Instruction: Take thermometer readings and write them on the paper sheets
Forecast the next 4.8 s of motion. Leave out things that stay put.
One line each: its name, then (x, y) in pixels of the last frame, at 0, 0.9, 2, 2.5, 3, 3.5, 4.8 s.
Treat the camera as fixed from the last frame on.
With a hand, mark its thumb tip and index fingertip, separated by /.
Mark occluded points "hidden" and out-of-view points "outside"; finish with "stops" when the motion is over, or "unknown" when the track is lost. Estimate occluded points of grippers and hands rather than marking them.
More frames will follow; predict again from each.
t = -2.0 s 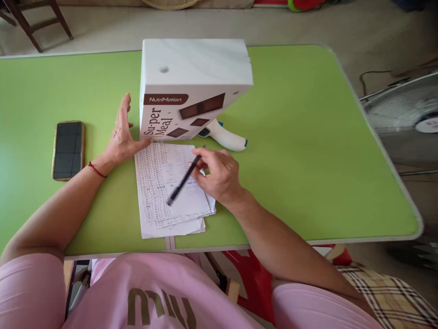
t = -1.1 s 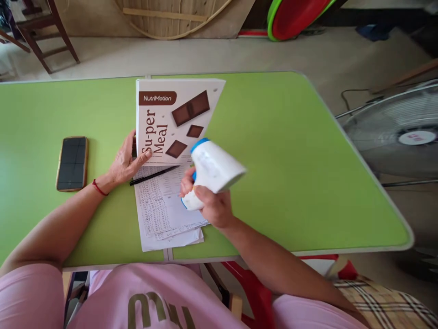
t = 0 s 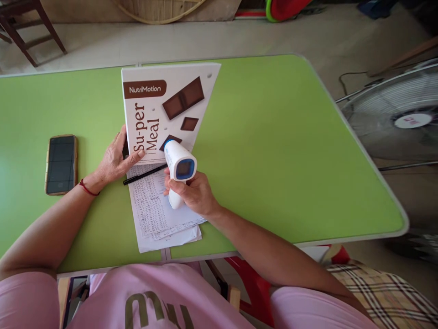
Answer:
white Super Meal box: (166, 113) (160, 109) (170, 113) (177, 111) stops
white and blue infrared thermometer: (179, 171) (186, 172) (210, 159) stops
black pen: (146, 174) (146, 174) (147, 177) (203, 180) (190, 181) stops
left hand: (146, 153)/(143, 132) (140, 147)/(134, 131) (142, 159)/(136, 125) (145, 173)/(138, 125) (147, 175)/(140, 127) (147, 174)/(139, 128) (146, 174)/(138, 124)
right hand: (164, 182)/(169, 181) (169, 187)/(174, 181) (168, 173)/(164, 171) (168, 177)/(169, 177) (162, 180)/(165, 183) stops

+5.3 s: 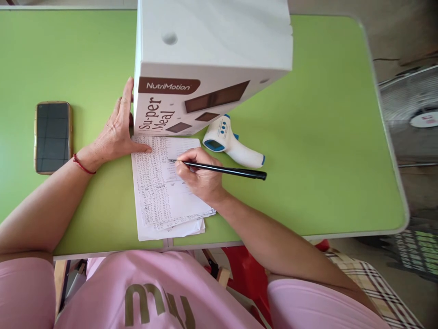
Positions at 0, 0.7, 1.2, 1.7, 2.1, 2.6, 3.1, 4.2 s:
white Super Meal box: (205, 73) (205, 73) (205, 73) (196, 69) (172, 45) (180, 90) (189, 87) (187, 86)
white and blue infrared thermometer: (231, 143) (231, 143) (231, 143) (231, 143) (219, 136) (200, 177) (195, 165) (195, 164)
black pen: (219, 168) (220, 168) (217, 168) (160, 195) (155, 187) stops
left hand: (152, 157)/(147, 96) (152, 157)/(144, 91) (153, 157)/(148, 97) (153, 134)/(140, 100) (145, 114)/(136, 106) (152, 140)/(139, 121) stops
right hand: (177, 162)/(181, 168) (178, 161)/(181, 168) (176, 161)/(180, 167) (183, 172)/(173, 177) (217, 151)/(222, 139) (187, 192)/(178, 182) (179, 179)/(187, 181) (179, 178)/(184, 180)

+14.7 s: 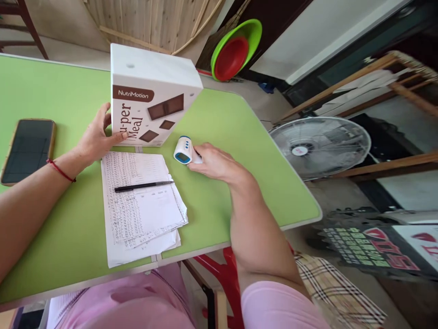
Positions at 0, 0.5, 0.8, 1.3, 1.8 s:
white Super Meal box: (151, 99) (141, 97) (143, 99) (146, 101) (145, 97)
white and blue infrared thermometer: (188, 153) (176, 156) (163, 158) (159, 162) (158, 161)
left hand: (134, 136)/(124, 110) (125, 121)/(121, 125) (129, 128)/(122, 124) (128, 134)/(126, 128) (129, 137)/(127, 128)
right hand: (191, 165)/(193, 163) (165, 168)/(166, 170) (157, 163)/(155, 171) (151, 172)/(150, 171) (151, 171)/(151, 172)

